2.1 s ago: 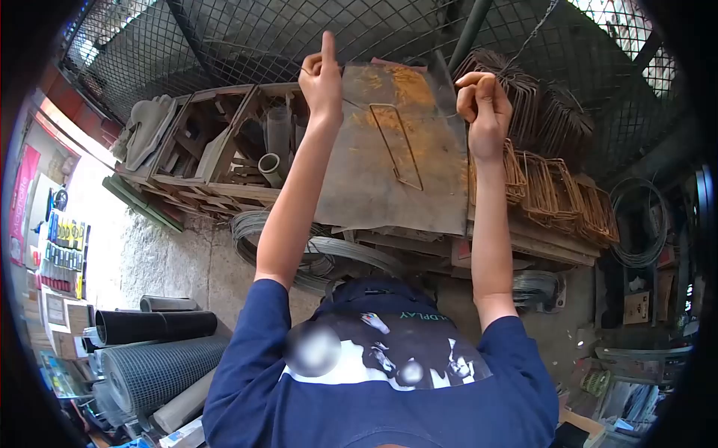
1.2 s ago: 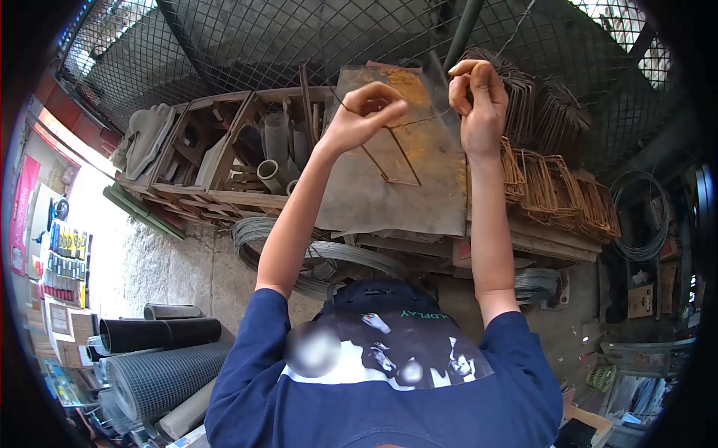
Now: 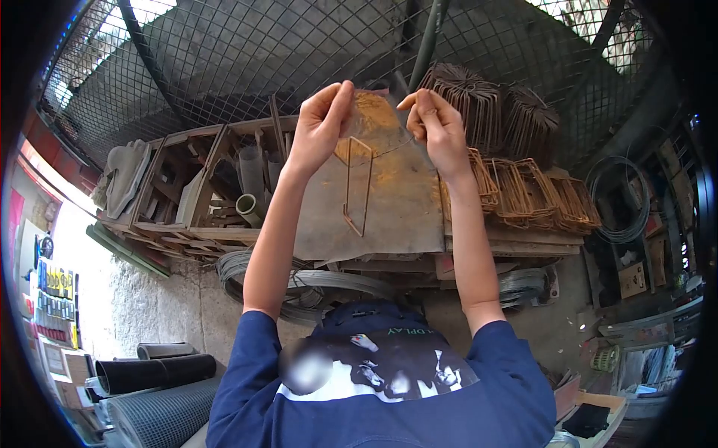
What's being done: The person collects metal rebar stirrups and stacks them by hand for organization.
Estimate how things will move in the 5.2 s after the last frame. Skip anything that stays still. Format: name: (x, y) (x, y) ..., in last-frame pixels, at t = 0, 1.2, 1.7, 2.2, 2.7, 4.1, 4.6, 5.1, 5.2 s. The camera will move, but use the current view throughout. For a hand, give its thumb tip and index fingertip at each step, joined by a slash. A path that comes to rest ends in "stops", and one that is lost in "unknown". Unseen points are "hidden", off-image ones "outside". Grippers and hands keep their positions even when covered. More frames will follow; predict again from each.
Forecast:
thin metal tie wire: (372, 157) (357, 151) (360, 143) (344, 138) (338, 143) (332, 158) (351, 168) (363, 149) (362, 148)
rusty rectangular rebar stirrup: (358, 186) (362, 184) (353, 181) (343, 177) (333, 178) (331, 190) (357, 178) (343, 183) (339, 176)
rusty rectangular rebar stirrup: hidden (466, 179) (488, 157) (507, 128) (526, 91) (400, 160) (413, 90) (588, 55) (581, 67)
left hand: (349, 85)/(346, 115) (314, 62)/(305, 104) (297, 62)/(289, 103) (302, 63)/(291, 103) (305, 64)/(293, 103) (298, 59)/(289, 105) (324, 66)/(312, 108) (325, 68)/(319, 108) (323, 66)/(319, 106)
right hand: (423, 92)/(402, 110) (463, 178)/(466, 183) (503, 142)/(503, 155) (549, 141)/(541, 148) (556, 108)/(554, 122) (432, 162)/(425, 173) (508, 99)/(489, 111) (614, 112)/(598, 97) (599, 118)/(587, 110)

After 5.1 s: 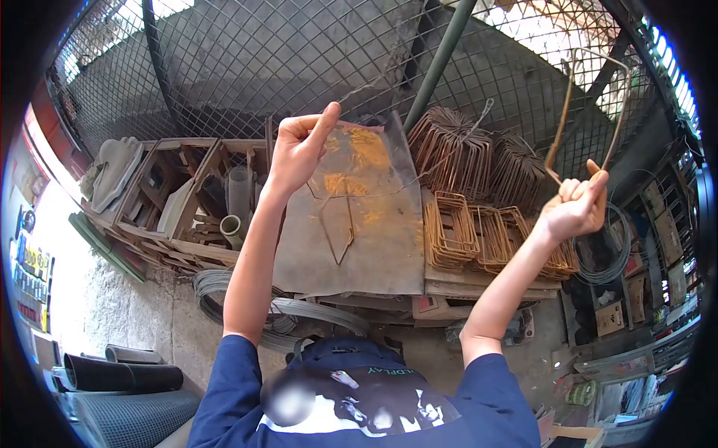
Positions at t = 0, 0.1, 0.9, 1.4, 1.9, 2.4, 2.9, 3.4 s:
thin metal tie wire: (359, 196) (358, 195) (373, 203) (369, 204) (370, 198) (360, 199) (360, 205) (359, 207)
rusty rectangular rebar stirrup: (337, 227) (333, 220) (348, 222) (352, 229) (342, 230) (339, 228) (337, 228) (344, 235)
rusty rectangular rebar stirrup: (587, 118) (577, 128) (509, 146) (387, 216) (360, 230) (366, 217) (351, 232) (350, 235)
left hand: (333, 109)/(321, 149) (331, 108)/(321, 147) (342, 104)/(320, 145) (335, 96)/(319, 140) (344, 94)/(325, 137) (330, 87)/(323, 131) (330, 83)/(325, 129) (328, 72)/(320, 119)
right hand: (604, 174)/(590, 159) (588, 179)/(577, 171) (527, 185)/(526, 176) (396, 249)/(397, 246) (346, 248)/(374, 216) (344, 218)/(386, 182) (328, 236)/(365, 190) (342, 214)/(366, 177)

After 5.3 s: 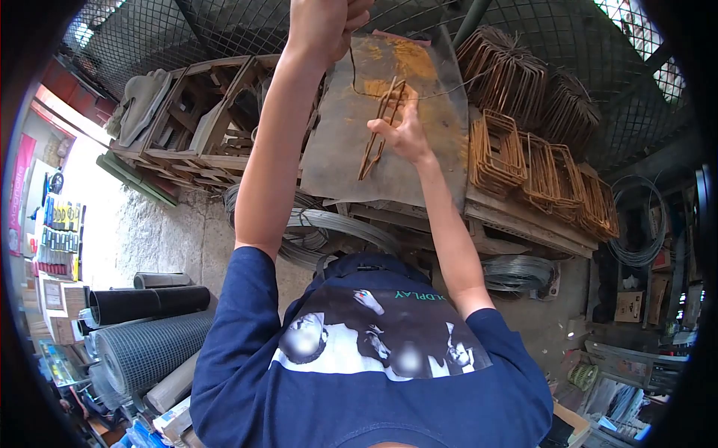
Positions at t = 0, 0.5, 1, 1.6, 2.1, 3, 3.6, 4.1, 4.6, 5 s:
thin metal tie wire: (398, 99) (395, 83) (391, 92) (400, 109) (426, 117) (435, 131) (427, 74) (372, 90) (355, 93) (375, 92)
rusty rectangular rebar stirrup: (378, 129) (387, 115) (386, 119) (384, 119) (383, 138) (397, 134) (407, 104) (371, 117) (357, 119) (360, 126)
rusty rectangular rebar stirrup: (386, 130) (394, 117) (395, 121) (390, 121) (394, 140) (413, 145) (412, 108) (379, 120) (367, 121) (374, 128)
left hand: outside outside outside outside outside outside outside outside outside (367, 58)/(335, 7)
right hand: (370, 121)/(395, 85) (385, 115)/(409, 79) (378, 112)/(417, 76) (401, 121)/(434, 84) (466, 124)/(463, 120) (458, 177)/(465, 131) (467, 26)/(460, 27) (450, 40)/(430, 43) (356, 53)/(391, 36) (370, 35)/(408, 27)

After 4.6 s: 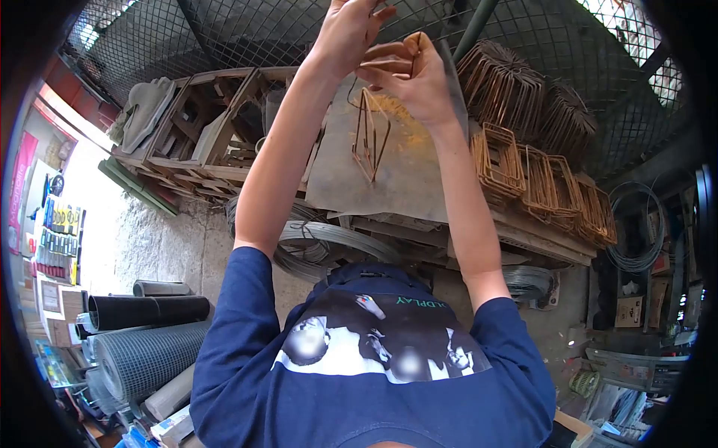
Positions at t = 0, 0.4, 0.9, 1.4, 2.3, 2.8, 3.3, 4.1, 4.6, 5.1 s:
thin metal tie wire: (365, 109) (383, 109) (385, 109) (400, 105) (402, 111) (380, 106) (391, 101) (394, 113) stops
rusty rectangular rebar stirrup: (366, 134) (368, 141) (373, 146) (391, 143) (395, 152) (379, 143) (385, 136) stops
rusty rectangular rebar stirrup: (376, 137) (382, 143) (384, 148) (399, 148) (399, 155) (387, 146) stops
rusty rectangular rebar stirrup: hidden hidden hidden hidden hidden (497, 155) (516, 135) (529, 48) (477, 49) (440, 93)
left hand: outside (376, 76)/(345, 24) (405, 129)/(383, 80) (419, 95)/(418, 86) (425, 87)/(388, 85) (401, 84)/(364, 84) (409, 86)/(375, 83) (416, 98)/(375, 81) (415, 93)/(373, 82) (409, 62)/(402, 43)
right hand: (365, 70)/(398, 54) (379, 53)/(415, 46) (389, 60)/(421, 55) (399, 41)/(428, 41) (427, 35)/(430, 39) (482, 156)/(521, 147) (508, 144)/(537, 148) (552, 90)/(550, 73) (512, 97)/(510, 67) (455, 131)/(474, 94)

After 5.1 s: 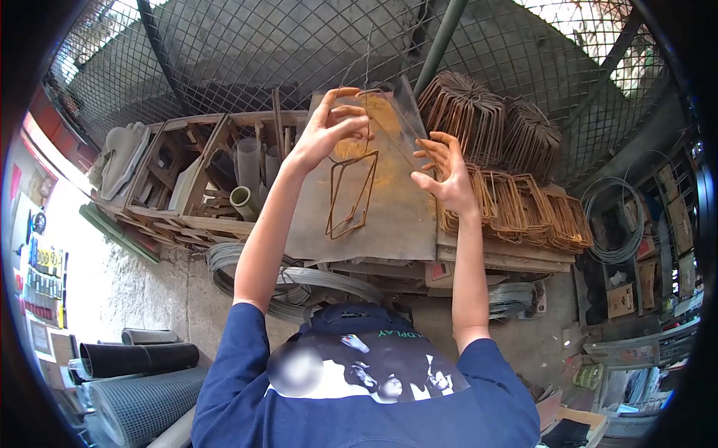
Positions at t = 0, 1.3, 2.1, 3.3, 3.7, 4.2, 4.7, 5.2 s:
thin metal tie wire: (352, 162) (340, 142) (343, 150) (357, 155) (359, 155) (359, 145) stops
rusty rectangular rebar stirrup: (349, 195) (326, 174) (339, 188) (340, 189) (341, 187) (341, 186) (347, 190) (342, 185)
rusty rectangular rebar stirrup: (356, 196) (332, 177) (345, 188) (349, 191) (346, 188) (347, 188) (354, 192) (346, 186)
rusty rectangular rebar stirrup: (398, 140) (372, 165) (350, 188) (358, 195) (352, 189) (355, 189) (361, 192) (351, 186)
left hand: (366, 116)/(359, 94) (346, 97)/(348, 99) (292, 76)/(312, 107) unknown
right hand: (415, 176)/(432, 135) (376, 212)/(405, 169) (372, 121)/(363, 118) (389, 141)/(380, 138) (387, 153)/(383, 145) (377, 132)/(370, 130) (377, 132)/(370, 133) (375, 146)/(371, 146)

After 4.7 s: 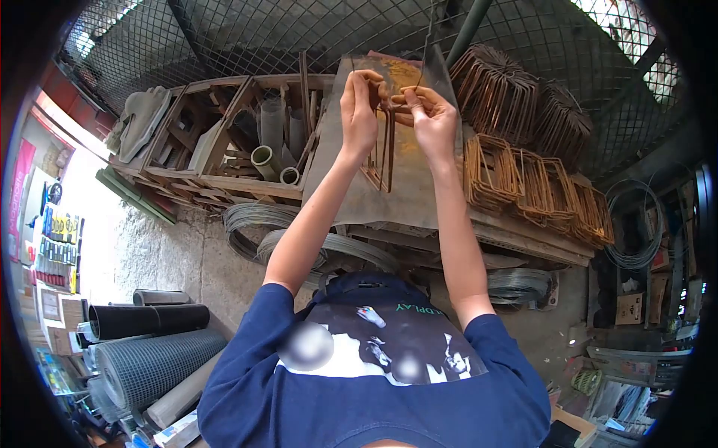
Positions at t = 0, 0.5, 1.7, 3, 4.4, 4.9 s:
thin metal tie wire: (390, 110) (391, 106) (405, 113) (413, 108) (428, 109) (406, 111)
rusty rectangular rebar stirrup: (375, 148) (370, 142) (371, 135) (374, 140) (380, 138) (360, 140)
rusty rectangular rebar stirrup: (381, 150) (374, 143) (377, 136) (378, 143) (386, 142) (369, 142)
rusty rectangular rebar stirrup: (389, 151) (379, 143) (381, 138) (385, 143) (392, 143) (375, 143)
rusty rectangular rebar stirrup: hidden (492, 166) (502, 146) (433, 128) (408, 142) (381, 143)
left hand: (348, 70)/(373, 87) (325, 48)/(339, 91) (324, 47)/(339, 89) (315, 40)/(333, 84) (316, 53)/(338, 90) (286, 67)/(314, 98)
right hand: (410, 92)/(402, 92) (407, 104)/(402, 106) (493, 154)/(526, 151) (435, 160)/(457, 118) (474, 171)/(510, 162) (482, 167)/(517, 160)

